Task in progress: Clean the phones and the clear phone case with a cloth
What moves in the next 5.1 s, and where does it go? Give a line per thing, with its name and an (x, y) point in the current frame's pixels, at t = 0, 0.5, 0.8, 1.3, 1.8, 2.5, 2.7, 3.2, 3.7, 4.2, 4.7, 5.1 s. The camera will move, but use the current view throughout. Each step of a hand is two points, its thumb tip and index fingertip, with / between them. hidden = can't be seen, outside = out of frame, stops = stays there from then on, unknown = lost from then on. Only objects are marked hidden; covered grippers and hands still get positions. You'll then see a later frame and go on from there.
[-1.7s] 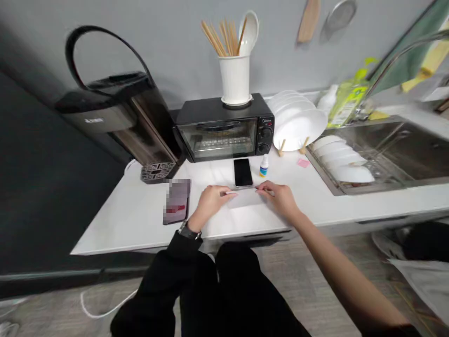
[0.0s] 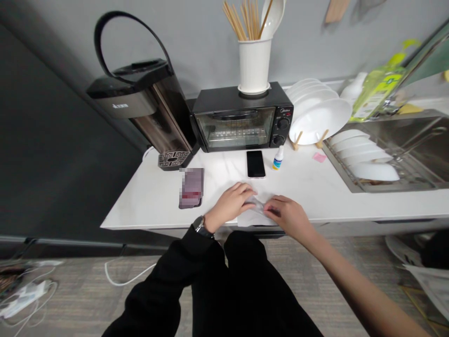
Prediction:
light grey cleaning cloth: (253, 213) (256, 212) (258, 202) (259, 203) (259, 199) stops
small white and blue spray bottle: (278, 159) (278, 159) (278, 159) (278, 159) (278, 159) (278, 159) (278, 159) (278, 159) (278, 159) (277, 207) (305, 219) (286, 190)
small translucent bottle cap: (281, 149) (281, 149) (281, 149) (281, 149) (281, 149) (281, 149) (281, 149) (281, 149) (281, 149) (265, 205) (243, 198) (230, 193)
left hand: (257, 206)/(259, 196) (252, 200)/(250, 200) (248, 186)/(250, 175) (253, 213)/(257, 193) (253, 213)/(252, 186) (250, 216)/(250, 187) (250, 219)/(250, 189) (251, 218)/(248, 185) (246, 200)/(245, 179) (268, 212)/(257, 207) (236, 190)/(233, 199) (235, 191)/(232, 198)
right hand: (265, 210)/(266, 212) (264, 212)/(265, 209) (267, 190)/(267, 183) (266, 213)/(262, 196) (265, 208)/(263, 187) (269, 212)/(267, 186) (270, 216)/(268, 188) (270, 212)/(268, 182) (276, 163)/(281, 149) (268, 217)/(264, 208) (301, 205)/(284, 189) (278, 195)/(271, 179)

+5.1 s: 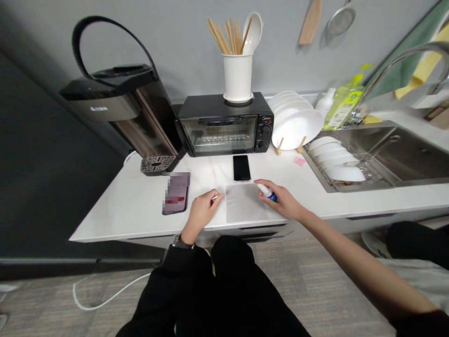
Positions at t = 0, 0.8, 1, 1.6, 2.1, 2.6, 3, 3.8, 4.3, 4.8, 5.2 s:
small white and blue spray bottle: (268, 193) (253, 194) (252, 195) (269, 213) (288, 162) stops
small translucent bottle cap: (215, 198) (215, 198) (215, 198) (255, 209) (292, 153) stops
black-screened smartphone: (241, 168) (241, 168) (241, 168) (241, 168) (241, 166) (240, 169) (243, 168) (242, 157) (242, 158) (219, 148) (241, 167)
clear phone case: (241, 168) (241, 168) (241, 168) (241, 168) (241, 167) (240, 170) (243, 168) (243, 157) (244, 158) (251, 162) (252, 161)
left hand: (221, 196)/(218, 203) (223, 196)/(219, 203) (224, 197)/(220, 204) (260, 216)/(254, 215) (252, 171)/(235, 167) (237, 179)/(236, 163) (238, 176)/(241, 158) (243, 167)/(234, 147) (244, 169)/(234, 147) (229, 156)/(217, 140) (242, 177)/(244, 159)
right hand: (261, 198)/(255, 183) (252, 197)/(245, 194) (252, 201)/(245, 197) (265, 215)/(258, 206) (278, 166)/(298, 145) (249, 164)/(247, 156) (249, 152)/(246, 164) (255, 147)/(250, 154) (254, 145)/(252, 156) (265, 143)/(259, 154) (266, 142)/(261, 152)

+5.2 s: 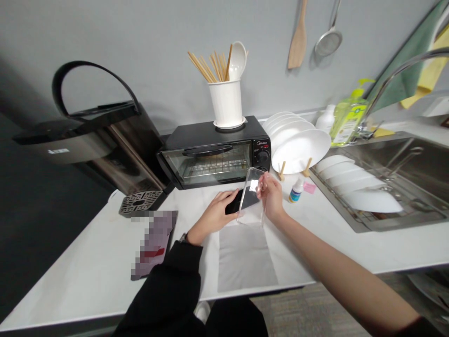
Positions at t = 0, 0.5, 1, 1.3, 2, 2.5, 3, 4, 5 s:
light grey cleaning cloth: (246, 255) (246, 255) (246, 255) (252, 258) (249, 239) (250, 254) (232, 252) (249, 256) (265, 251)
clear phone case: (252, 196) (249, 199) (230, 223) (210, 252) (241, 244) (245, 249) (252, 246) (249, 250) (247, 252)
left hand: (242, 214)/(243, 190) (241, 213)/(248, 200) (229, 242)/(223, 217) (211, 260)/(204, 232) (245, 265)/(229, 219) (237, 262)/(230, 219) (238, 260)/(231, 218) (235, 264)/(230, 218) (243, 267)/(232, 218)
right hand: (266, 172)/(261, 183) (257, 175)/(255, 183) (250, 207)/(249, 209) (268, 236)/(274, 237) (253, 260)/(253, 232) (253, 294)/(243, 258) (222, 295)/(229, 250) (252, 298)/(246, 261) (252, 278)/(260, 241)

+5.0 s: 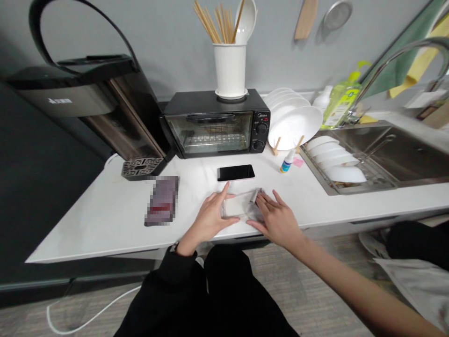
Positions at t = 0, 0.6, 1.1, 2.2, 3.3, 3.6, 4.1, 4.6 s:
light grey cleaning cloth: (257, 205) (260, 202) (245, 209) (230, 213) (261, 208) (230, 210) (260, 206) (247, 216)
left hand: (238, 219)/(230, 181) (237, 220)/(232, 181) (237, 220)/(231, 182) (227, 222)/(232, 183) (238, 222)/(235, 184) (228, 223)/(232, 185) (239, 225)/(236, 185) (236, 225)/(235, 186)
right hand: (245, 224)/(253, 200) (259, 221)/(258, 203) (251, 233)/(246, 215) (216, 241)/(227, 210) (262, 226)/(259, 208) (211, 246)/(226, 213) (255, 225)/(261, 203) (248, 242)/(249, 217)

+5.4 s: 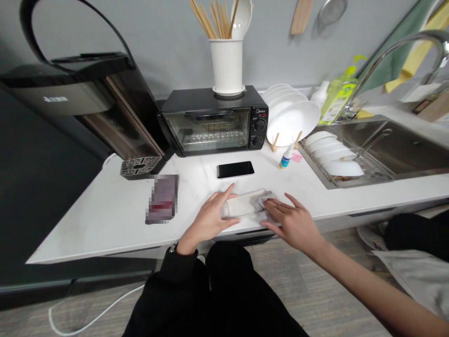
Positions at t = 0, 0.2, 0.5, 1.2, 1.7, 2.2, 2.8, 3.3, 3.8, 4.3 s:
light grey cleaning cloth: (264, 205) (254, 199) (234, 209) (231, 208) (242, 204) (264, 199) (264, 200) (233, 205) (253, 197) (255, 200)
clear phone case: (247, 204) (246, 204) (248, 203) (247, 202) (249, 202) (247, 202) (246, 203) (250, 202) (240, 202) (237, 201)
left hand: (239, 219)/(237, 183) (241, 218)/(238, 182) (237, 220)/(234, 183) (235, 219)/(234, 182) (236, 219)/(235, 182) (238, 219)/(238, 182) (237, 220)/(238, 184) (237, 220)/(235, 184) (233, 218)/(235, 180) (230, 219)/(225, 181)
right hand: (259, 224)/(259, 206) (239, 221)/(249, 199) (228, 238)/(232, 219) (224, 238)/(230, 221) (226, 231)/(237, 207) (262, 219)/(260, 203) (264, 221)/(259, 209) (230, 245)/(227, 221) (256, 229)/(247, 204) (269, 224)/(253, 209)

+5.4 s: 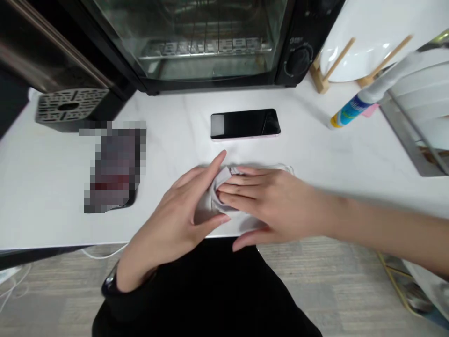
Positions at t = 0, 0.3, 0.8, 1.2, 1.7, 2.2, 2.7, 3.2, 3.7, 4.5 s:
light grey cleaning cloth: (226, 189) (253, 196) (221, 194) (276, 184) (269, 196) (217, 200) (237, 196) (268, 178) (248, 198) (275, 185)
clear phone case: (253, 188) (250, 194) (253, 192) (244, 194) (245, 195) (248, 193) (248, 193) (244, 190) (245, 194) (245, 194)
left hand: (229, 213)/(223, 153) (227, 213)/(225, 152) (222, 211)/(217, 154) (225, 213)/(221, 155) (223, 215)/(221, 154) (220, 214)/(219, 156) (224, 214)/(222, 156) (224, 213)/(224, 156) (223, 215)/(223, 157) (225, 217)/(227, 156)
right hand: (234, 253)/(221, 202) (272, 255)/(249, 213) (227, 282)/(218, 216) (280, 247)/(264, 192) (281, 255)/(264, 207) (223, 293)/(215, 218) (225, 275)/(224, 201) (271, 236)/(261, 189) (259, 257)/(246, 213) (278, 234)/(270, 196)

